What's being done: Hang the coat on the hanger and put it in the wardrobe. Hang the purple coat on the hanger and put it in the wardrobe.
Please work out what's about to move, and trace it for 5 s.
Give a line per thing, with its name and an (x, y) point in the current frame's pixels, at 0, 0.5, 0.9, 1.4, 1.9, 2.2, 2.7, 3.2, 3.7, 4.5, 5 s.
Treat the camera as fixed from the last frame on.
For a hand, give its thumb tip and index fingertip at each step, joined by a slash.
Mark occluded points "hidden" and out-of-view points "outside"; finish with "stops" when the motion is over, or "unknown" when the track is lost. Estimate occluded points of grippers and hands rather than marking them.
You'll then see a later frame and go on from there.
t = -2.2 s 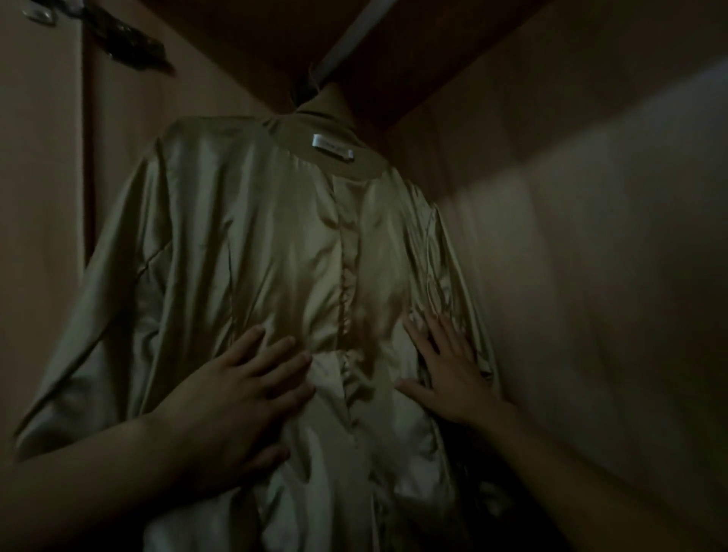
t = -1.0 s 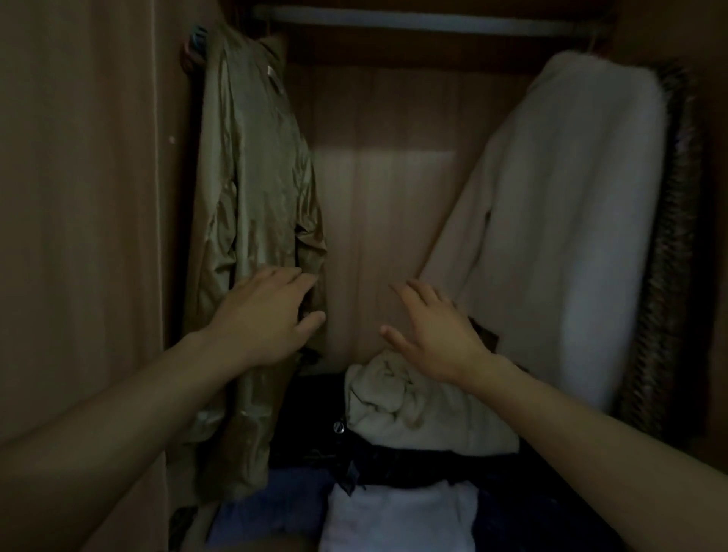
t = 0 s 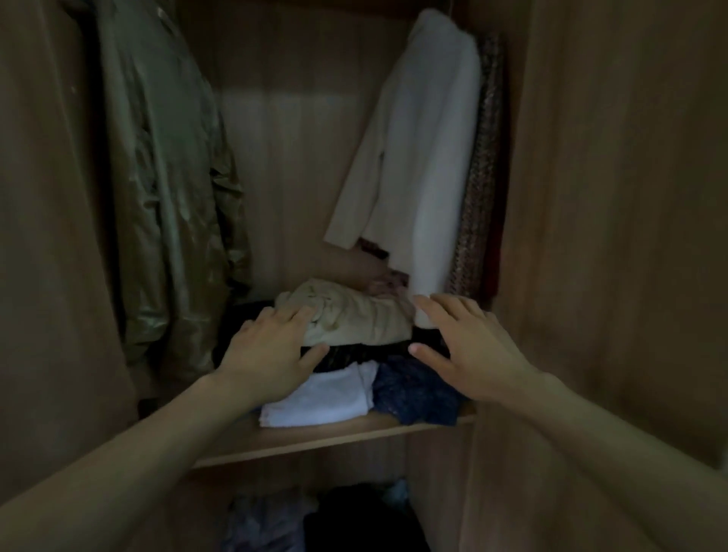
left hand: (332, 340)/(316, 306) (445, 454)/(449, 386) outside unknown
right hand: (410, 345)/(416, 293) (545, 539)/(562, 444) unknown

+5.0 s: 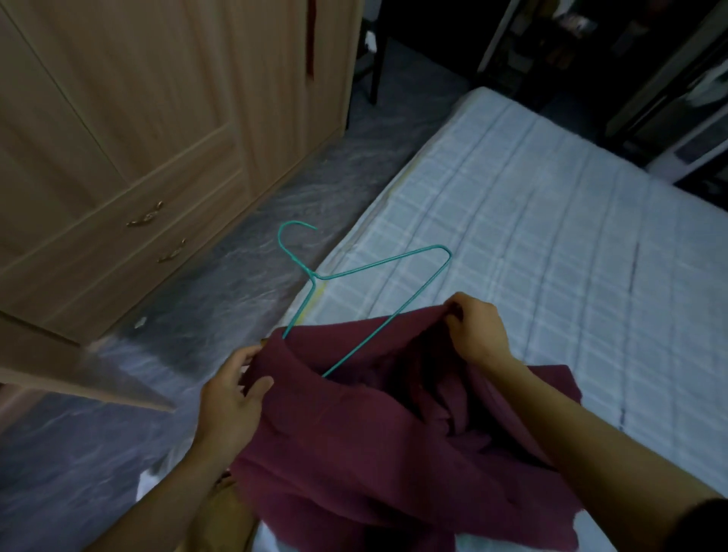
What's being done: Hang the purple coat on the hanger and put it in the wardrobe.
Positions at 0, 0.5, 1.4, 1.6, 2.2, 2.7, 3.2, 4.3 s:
purple coat: (398, 444) (426, 412) (461, 386) (484, 390) (482, 374) (572, 380) (620, 370) outside
teal wire hanger: (347, 302) (416, 281) (581, 210) (671, 188) (669, 192) outside outside hidden
left hand: (271, 377)/(270, 352) (284, 357)/(291, 327) (405, 260)/(444, 208) (470, 250)/(517, 200) (482, 229)/(523, 182) outside outside unknown
right hand: (453, 317)/(445, 313) (576, 261)/(569, 258) (611, 304)/(623, 293) (624, 277)/(638, 267) (722, 258)/(727, 222) outside outside unknown

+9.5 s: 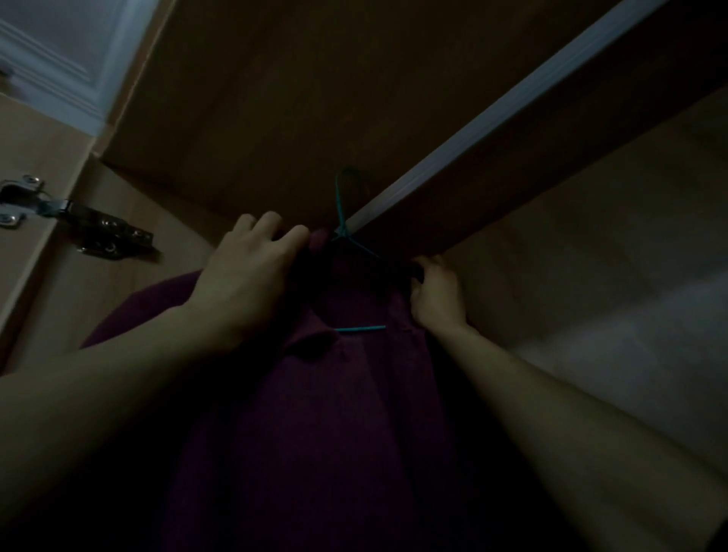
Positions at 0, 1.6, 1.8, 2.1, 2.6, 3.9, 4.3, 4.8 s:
purple coat: (318, 421) outside outside outside outside outside outside hidden
teal wire hanger: (345, 239) (337, 285) (337, 285) (337, 285) (337, 285) (337, 285) hidden hidden
right hand: (418, 277)/(409, 257) outside outside outside unknown

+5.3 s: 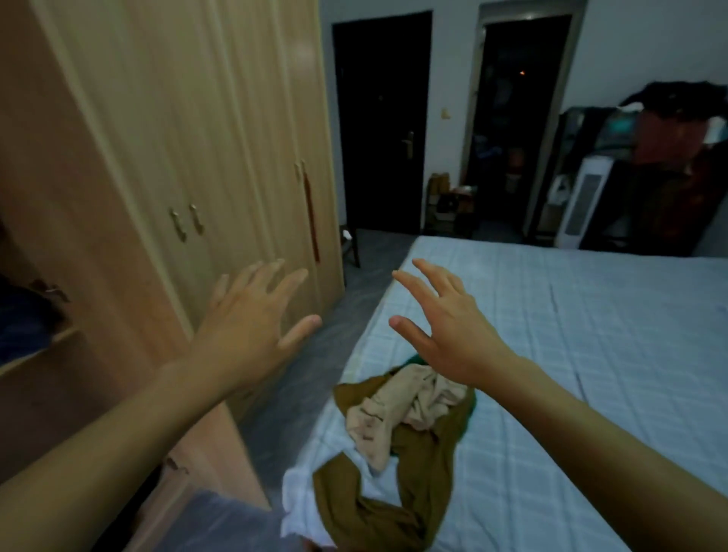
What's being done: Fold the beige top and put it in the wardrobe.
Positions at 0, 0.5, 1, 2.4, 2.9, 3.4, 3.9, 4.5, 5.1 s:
beige top: (398, 407) (398, 407) (398, 407) (398, 407) (418, 402) (419, 402) (449, 351) (569, 305) (563, 283)
left hand: (319, 315)/(301, 277) (413, 309)/(402, 286) (412, 282)/(409, 268) (414, 354)/(408, 359) (427, 383)/(419, 379) (413, 356)/(416, 358) (438, 297)/(443, 296) (527, 226)/(535, 227) (495, 233)/(498, 229)
right hand: (393, 314)/(399, 268) (478, 330)/(484, 293) (463, 297)/(471, 266) (454, 361)/(455, 350) (431, 383)/(434, 372) (435, 374)/(434, 375) (486, 316)/(486, 319) (611, 273)/(616, 265) (712, 256)/(703, 248)

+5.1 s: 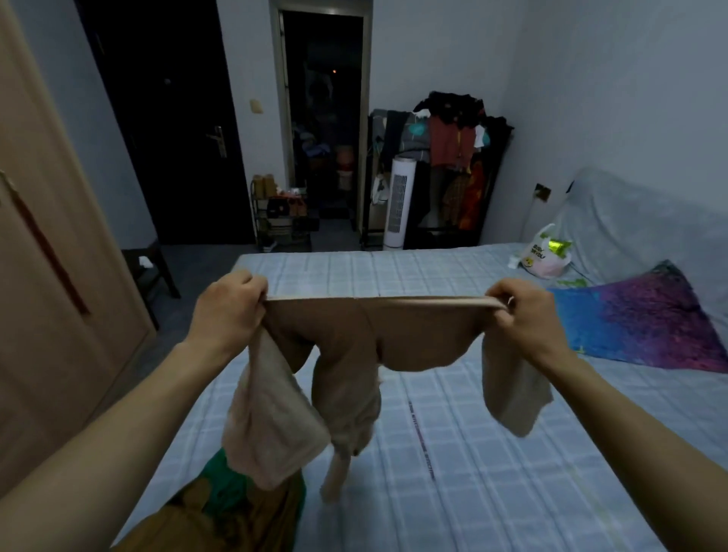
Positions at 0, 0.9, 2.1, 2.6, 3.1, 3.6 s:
beige top: (358, 359) (400, 420) (380, 325) (381, 362) (363, 318) (366, 279)
left hand: (252, 307)/(254, 303) (366, 348)/(369, 345) (282, 296)/(288, 291) (290, 315)/(296, 314) (293, 262)/(302, 259) (315, 255)/(321, 255)
right hand: (499, 312)/(489, 303) (464, 359)/(456, 355) (511, 281)/(503, 275) (503, 333)/(500, 325) (468, 281)/(466, 277) (483, 268)/(482, 263)

